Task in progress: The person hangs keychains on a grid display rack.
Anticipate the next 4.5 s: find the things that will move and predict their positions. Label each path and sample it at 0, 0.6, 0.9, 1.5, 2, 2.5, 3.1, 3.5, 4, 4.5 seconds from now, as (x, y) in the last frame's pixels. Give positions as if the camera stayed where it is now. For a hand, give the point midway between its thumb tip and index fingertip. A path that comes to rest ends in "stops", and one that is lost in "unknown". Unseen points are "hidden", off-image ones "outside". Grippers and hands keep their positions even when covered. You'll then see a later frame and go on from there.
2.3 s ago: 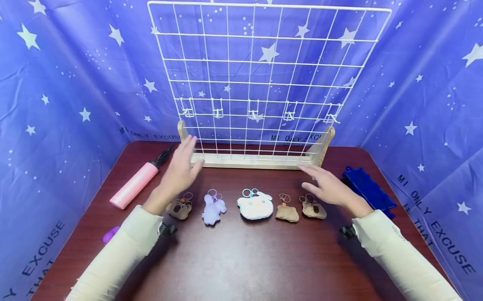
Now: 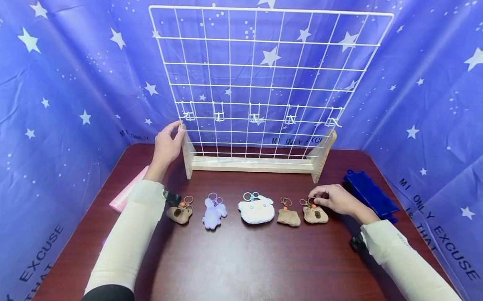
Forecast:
brown plush keychain: (315, 214) (315, 211) (314, 205) (318, 183) (321, 168) (329, 151) (328, 144) stops
right hand: (316, 200) (322, 192) (326, 187) (333, 170) (339, 153) (347, 135) (344, 127) (344, 128) (345, 133) (338, 151)

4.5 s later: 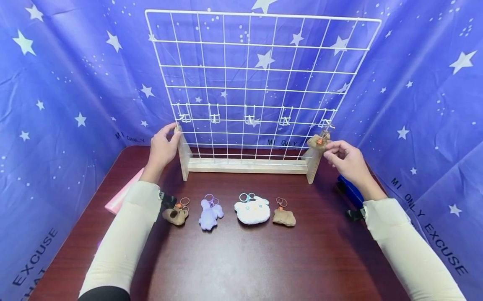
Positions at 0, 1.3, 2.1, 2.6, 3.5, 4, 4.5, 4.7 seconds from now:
brown plush keychain: (284, 217) (284, 217) (284, 217) (284, 216) (284, 216) (283, 211) (283, 205) (282, 198)
right hand: (331, 151) (295, 188) (287, 202) (286, 203) (288, 201) (289, 194) (291, 188) (292, 183)

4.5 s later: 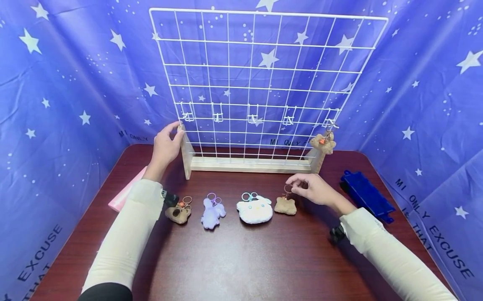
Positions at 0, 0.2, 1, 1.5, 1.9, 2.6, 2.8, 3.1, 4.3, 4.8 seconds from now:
brown plush keychain: (285, 205) (285, 198) (286, 180) (291, 163) (291, 155) (288, 147) (288, 147) (286, 145) (283, 141) (283, 141)
right hand: (294, 188) (295, 183) (299, 162) (304, 143) (303, 135) (300, 127) (300, 126) (298, 125) (294, 151) (276, 167)

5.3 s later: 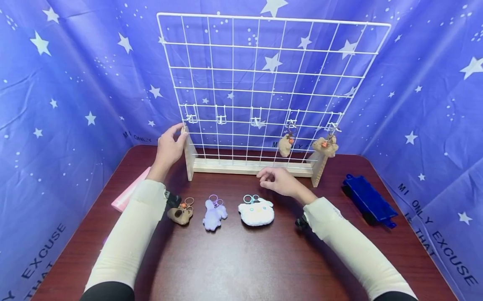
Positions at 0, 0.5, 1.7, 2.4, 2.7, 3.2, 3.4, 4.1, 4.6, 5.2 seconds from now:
white plush cat keychain: (256, 212) (256, 212) (256, 212) (257, 212) (258, 212) (257, 209) (257, 207) (256, 202) (254, 180) (252, 171)
right hand: (263, 181) (252, 194) (251, 199) (253, 198) (256, 196) (259, 189) (259, 187) (260, 178) (261, 165) (261, 153)

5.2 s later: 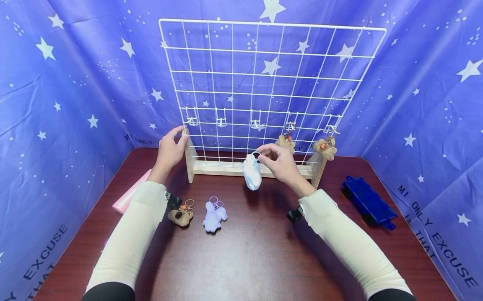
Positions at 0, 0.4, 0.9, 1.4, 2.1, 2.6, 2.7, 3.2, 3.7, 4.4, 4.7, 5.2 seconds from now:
white plush cat keychain: (252, 172) (253, 164) (253, 157) (252, 153) (250, 150) stops
left hand: (188, 129) (188, 129) (188, 129) (188, 129) (188, 130) (189, 129) (188, 129) (185, 136) (192, 164) (216, 196) (216, 201) (216, 202)
right hand: (261, 154) (263, 144) (264, 132) (263, 128) (262, 128) (273, 141) (277, 143) (333, 133) (355, 127) (337, 137) stops

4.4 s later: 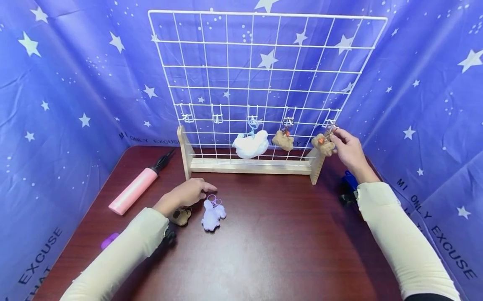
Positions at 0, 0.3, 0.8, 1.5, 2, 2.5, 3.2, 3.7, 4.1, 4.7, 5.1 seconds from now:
purple plush keychain: (213, 215) (213, 215) (214, 217) (215, 217) (216, 217) (215, 210) (218, 197) (218, 182) (219, 174) (216, 163) (218, 151)
left hand: (213, 194) (214, 199) (213, 201) (214, 201) (214, 198) (216, 191) (218, 180) (218, 169) (219, 161) (217, 146) (217, 133)

